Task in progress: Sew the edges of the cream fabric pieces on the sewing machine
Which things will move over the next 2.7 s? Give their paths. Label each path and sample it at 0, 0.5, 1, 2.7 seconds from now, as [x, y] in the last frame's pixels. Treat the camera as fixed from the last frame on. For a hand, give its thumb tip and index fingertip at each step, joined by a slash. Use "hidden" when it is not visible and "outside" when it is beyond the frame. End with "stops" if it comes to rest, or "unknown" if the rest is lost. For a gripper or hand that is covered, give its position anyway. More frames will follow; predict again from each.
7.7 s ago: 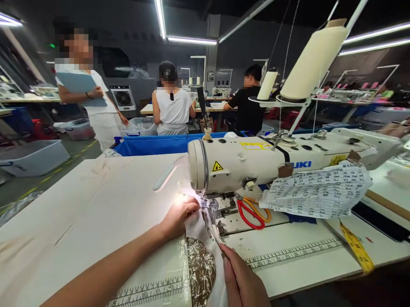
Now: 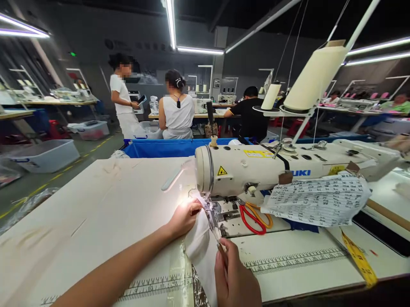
cream fabric piece: [202, 245] [202, 241] [202, 240] [203, 235]
metal tweezers: [218, 242] [216, 229] stops
right hand: [219, 253]/[215, 242] [222, 238]/[215, 229] [223, 235]/[216, 227] [219, 235]/[215, 226]

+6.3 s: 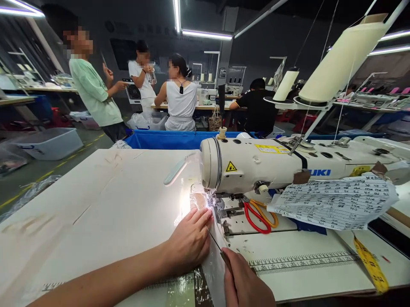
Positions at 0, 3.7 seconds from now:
cream fabric piece: [215, 254] [210, 221]
left hand: [209, 236]/[215, 219] [205, 227]/[208, 222]
right hand: [233, 267]/[220, 249] [217, 258]/[211, 249]

